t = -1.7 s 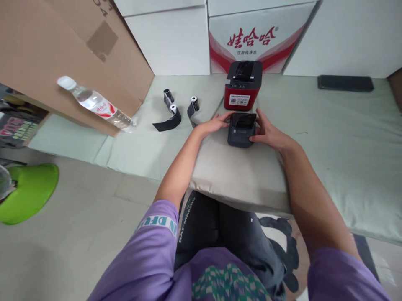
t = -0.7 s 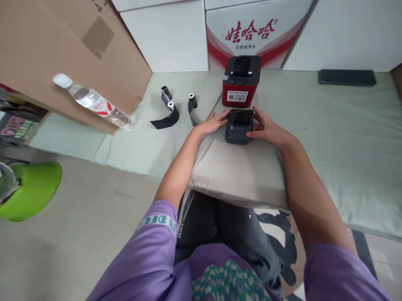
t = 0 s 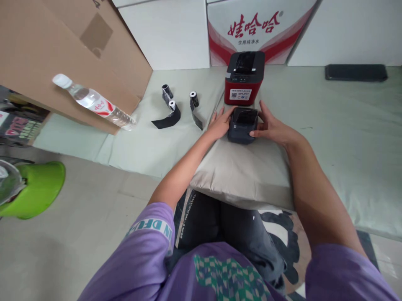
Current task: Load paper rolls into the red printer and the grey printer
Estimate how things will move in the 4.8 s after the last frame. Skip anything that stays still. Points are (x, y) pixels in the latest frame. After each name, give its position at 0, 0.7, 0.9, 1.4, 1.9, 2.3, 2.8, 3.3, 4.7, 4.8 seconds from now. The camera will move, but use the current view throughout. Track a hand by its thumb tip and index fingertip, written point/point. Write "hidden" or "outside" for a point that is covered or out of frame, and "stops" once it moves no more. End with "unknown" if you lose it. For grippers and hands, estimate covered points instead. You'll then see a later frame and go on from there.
small grey printer: (242, 125) (242, 128) (242, 129) (240, 132) (241, 132) (241, 134) (243, 130) (244, 125) hidden hidden
paper roll with dark tail: hidden hidden hidden hidden (240, 126) (241, 126) (236, 87) (169, 131) (164, 133) (164, 133)
paper roll with dark tail: (173, 107) (173, 107) (173, 107) (173, 107) (173, 107) (173, 107) (173, 107) (173, 107) (174, 91) (184, 79)
left hand: (231, 117)/(238, 108) (230, 115)/(237, 106) (233, 115)/(238, 106) (231, 107)/(231, 110) (224, 103)/(224, 102) (225, 105)/(227, 104) unknown
right hand: (248, 135)/(257, 98) (248, 129)/(249, 105) (247, 127)/(247, 107) (252, 113)/(250, 104) (245, 125)/(244, 126) (238, 130)/(237, 126) (232, 95)/(235, 85) (171, 132)/(167, 136) (173, 98)/(171, 92) (181, 91)/(190, 82)

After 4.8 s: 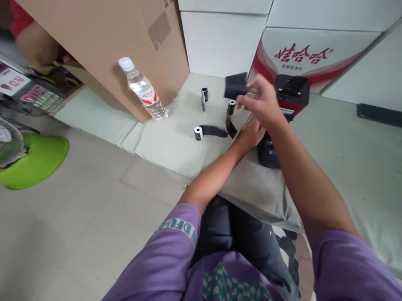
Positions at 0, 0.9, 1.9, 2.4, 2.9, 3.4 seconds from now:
paper roll with dark tail: (246, 89) (279, 138) hidden hidden hidden hidden
right hand: (234, 99)/(245, 92) (281, 147)/(285, 143) unknown

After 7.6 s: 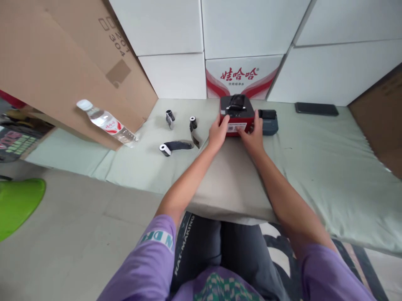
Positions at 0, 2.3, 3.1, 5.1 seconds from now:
red printer with black lid: (236, 115) (235, 136) (235, 136) (240, 131)
paper roll with dark tail: (165, 150) (165, 150) (165, 150) (156, 141)
paper roll with crumpled dark tail: hidden (234, 133) (236, 129) (177, 121)
left hand: (228, 114)/(230, 112) (221, 134)/(218, 113) (213, 123)/(215, 114) (217, 123)/(221, 117)
right hand: (237, 126)/(258, 105) (253, 141)/(252, 131) (239, 133)/(238, 130) (163, 143)/(162, 141)

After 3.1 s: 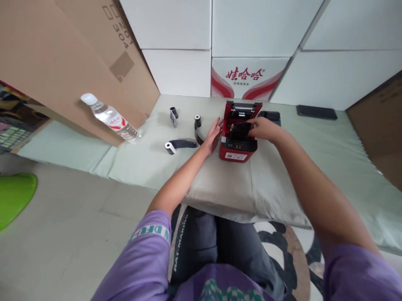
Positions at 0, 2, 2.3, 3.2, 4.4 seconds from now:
paper roll with dark tail: (170, 148) (164, 140) (232, 111) (238, 134) (236, 135)
paper roll with crumpled dark tail: (241, 130) (181, 120) stops
right hand: (243, 135)/(242, 132) (169, 142)/(168, 140) (226, 115)/(228, 108) (241, 136)/(236, 132) (239, 135)/(236, 133)

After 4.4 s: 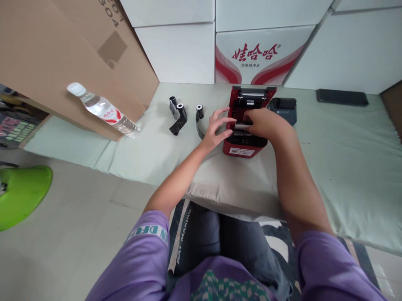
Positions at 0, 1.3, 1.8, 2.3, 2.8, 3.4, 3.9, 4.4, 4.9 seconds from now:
red printer with black lid: (246, 132) (245, 135) (245, 131) (243, 131) (244, 132) (243, 131) (241, 123) (239, 109) (243, 109)
left hand: (232, 132)/(235, 123) (240, 135)/(242, 134) (237, 133)/(241, 124) (227, 124)/(229, 110) (229, 125)/(236, 116) (229, 123)/(233, 110) (226, 121)/(230, 104) unknown
right hand: (246, 127)/(243, 125) (261, 100)/(259, 108) (249, 122)/(249, 107) (249, 124)/(250, 115) (256, 123)/(249, 118) (253, 122)/(249, 119) (246, 113)/(249, 117) (251, 104)/(249, 104) (281, 105)/(295, 95)

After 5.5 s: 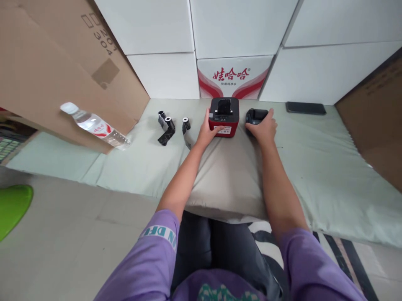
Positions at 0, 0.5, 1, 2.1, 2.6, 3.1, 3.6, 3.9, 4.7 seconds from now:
small grey printer: (256, 121) (242, 146) (234, 154) (234, 154) (234, 155) (232, 157) stops
left hand: (226, 127)/(211, 107) (213, 115)/(199, 103) (213, 132)/(213, 131) (218, 148)/(225, 140) (221, 147)/(226, 140) (225, 149)/(229, 134) (227, 156)/(228, 135) (229, 151)/(228, 132) (223, 139)/(224, 132)
right hand: (246, 128)/(272, 109) (232, 152)/(251, 129) (235, 137)/(244, 129) (251, 133)/(242, 138) (254, 127)/(241, 138) (249, 129)/(239, 140) (239, 138)/(237, 142) (242, 135)/(238, 137) (232, 154)/(233, 152)

